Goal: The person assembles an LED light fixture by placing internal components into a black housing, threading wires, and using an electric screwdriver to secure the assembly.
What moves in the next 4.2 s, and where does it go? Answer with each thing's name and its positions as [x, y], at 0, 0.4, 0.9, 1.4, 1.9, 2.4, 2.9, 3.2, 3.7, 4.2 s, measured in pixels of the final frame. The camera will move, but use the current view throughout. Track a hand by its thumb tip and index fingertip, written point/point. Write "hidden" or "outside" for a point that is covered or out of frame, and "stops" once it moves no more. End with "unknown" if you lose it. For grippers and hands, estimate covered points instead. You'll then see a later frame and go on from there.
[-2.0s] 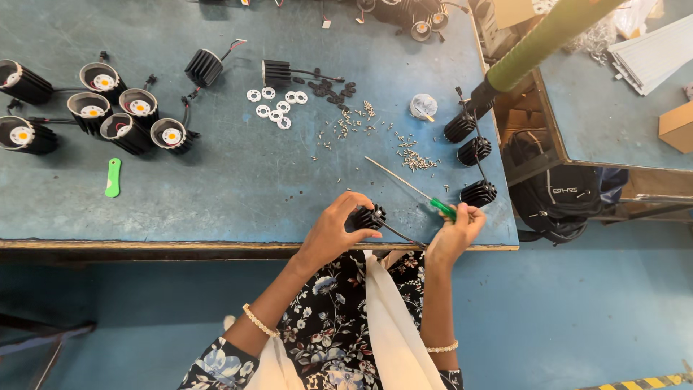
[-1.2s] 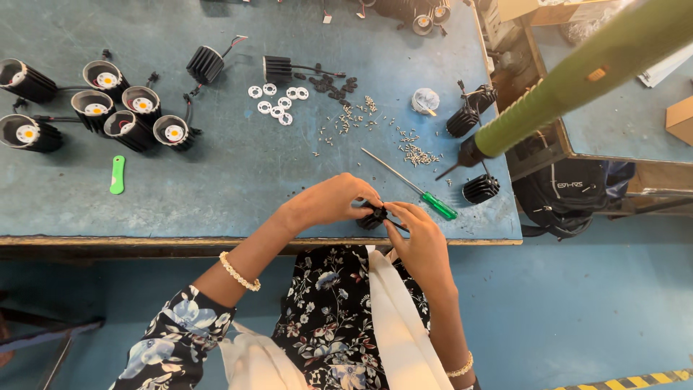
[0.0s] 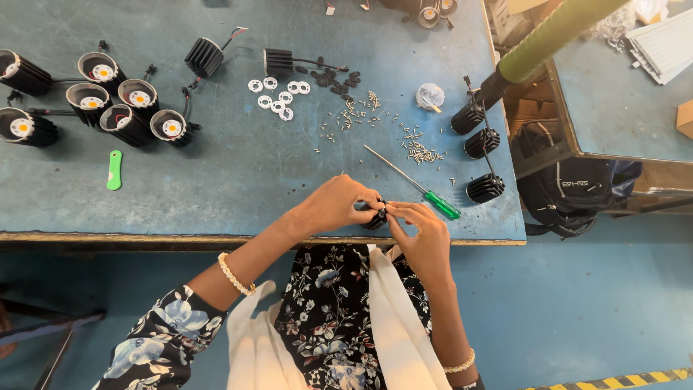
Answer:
green-handled manual screwdriver: [422, 192] [422, 192] [422, 192] [422, 192] [422, 192] [422, 192] [422, 192] [421, 192] [498, 196] [472, 222]
left hand: [373, 213]/[382, 205] [377, 214]/[376, 207] [375, 217]/[377, 206] [386, 233]/[380, 208] [394, 239]/[385, 207] [389, 238]/[383, 210] [386, 232]/[384, 212] [387, 230]/[387, 212] [390, 235]/[390, 211] [391, 229]/[392, 211]
right hand: [389, 218]/[387, 206] [390, 216]/[389, 205] [392, 215]/[389, 207] [393, 224]/[394, 217] [394, 216]/[396, 212] [391, 219]/[404, 213] [411, 215]/[422, 213] [449, 222]/[456, 212] [558, 231]/[566, 226] [530, 232]/[545, 223]

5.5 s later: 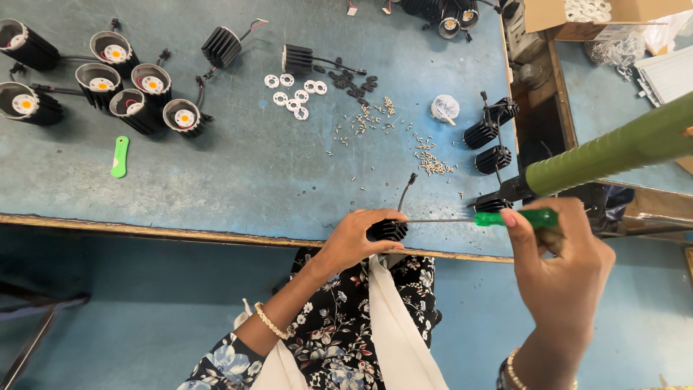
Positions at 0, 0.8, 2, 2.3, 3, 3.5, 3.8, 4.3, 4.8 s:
green-handled manual screwdriver: [476, 220] [456, 205] [459, 194] [461, 199] [462, 200] [518, 218] [553, 274] [433, 233] [419, 213]
left hand: [400, 250]/[403, 219] [399, 249]/[401, 217] [398, 249]/[398, 220] [398, 249]/[399, 220] [396, 237]/[397, 220] [390, 230]/[395, 222] [387, 235]/[390, 225] [383, 235]/[387, 226] [392, 252]/[391, 230]
right hand: [508, 209]/[529, 217] [471, 189]/[477, 184] [463, 185]/[465, 145] [477, 200]/[465, 187] [484, 206]/[476, 195] [563, 224]/[569, 215] [616, 288]/[616, 289] [449, 263]/[452, 254] [426, 242]/[426, 234]

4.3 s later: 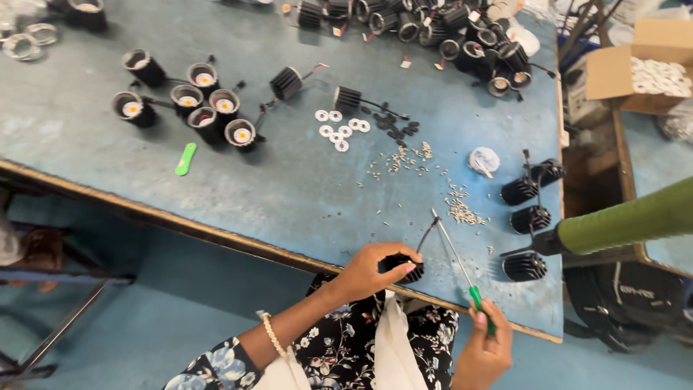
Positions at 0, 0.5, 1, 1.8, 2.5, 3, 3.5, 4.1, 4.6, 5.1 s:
black finned LED housing with cable: [402, 268] [409, 272] [410, 275] [415, 267] [413, 267] [410, 269] [416, 268] [416, 264] [413, 273] [408, 276]
green-handled manual screwdriver: [468, 280] [455, 254] [457, 247] stops
left hand: [408, 268]/[415, 260] [415, 287]/[418, 265] [415, 294]/[418, 272] [423, 287]/[417, 264] [422, 283]/[418, 263] [421, 284]/[419, 263] [424, 284]/[419, 265] [426, 262]/[426, 253] [406, 212]/[406, 206] [411, 212]/[406, 211]
right hand: [480, 314]/[484, 306] [455, 285]/[456, 277] [425, 278]/[427, 273] [424, 276]/[440, 269] [423, 277]/[441, 271] [423, 281]/[444, 273] [426, 278]/[445, 271] [434, 272]/[452, 266] [431, 273]/[445, 270] [450, 264]/[456, 258]

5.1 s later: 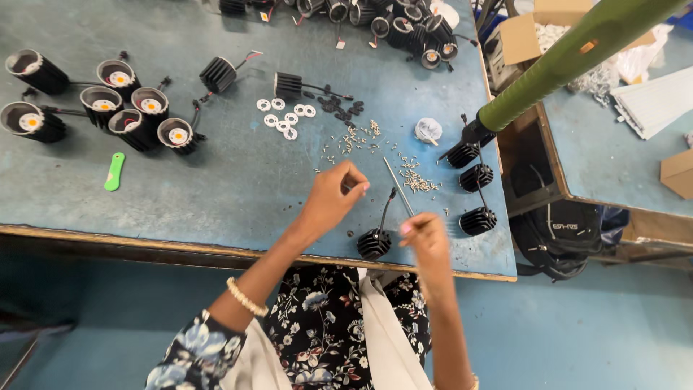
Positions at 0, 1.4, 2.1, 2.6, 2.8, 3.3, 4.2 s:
olive green electric screwdriver: [568, 56] [546, 178] [551, 177] [546, 151] [541, 146] [527, 139] [513, 144]
left hand: [365, 185]/[360, 185] [402, 243]/[399, 221] [404, 239]/[400, 210] [363, 238]/[394, 211] [362, 242]/[392, 215] [390, 261]/[387, 222] [383, 252]/[384, 224]
right hand: [408, 225]/[412, 219] [608, 197]/[544, 166] [620, 202]/[537, 161] [573, 184]/[502, 155] [559, 178]/[492, 149] [542, 166]/[477, 148] [514, 171]/[462, 150]

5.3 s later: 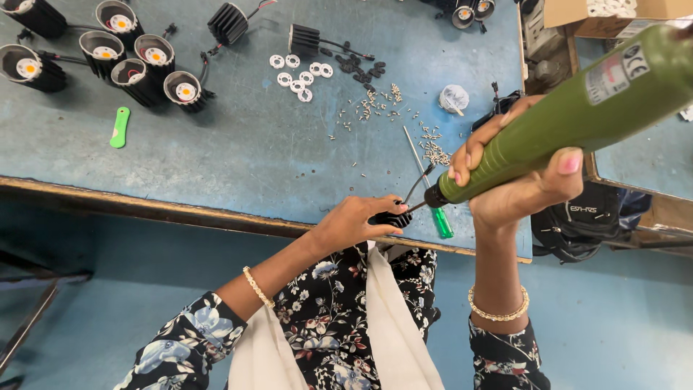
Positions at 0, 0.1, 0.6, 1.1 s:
right hand: [586, 157]/[509, 127] [581, 157]/[506, 129] [572, 153]/[496, 129] [570, 157]/[492, 131]

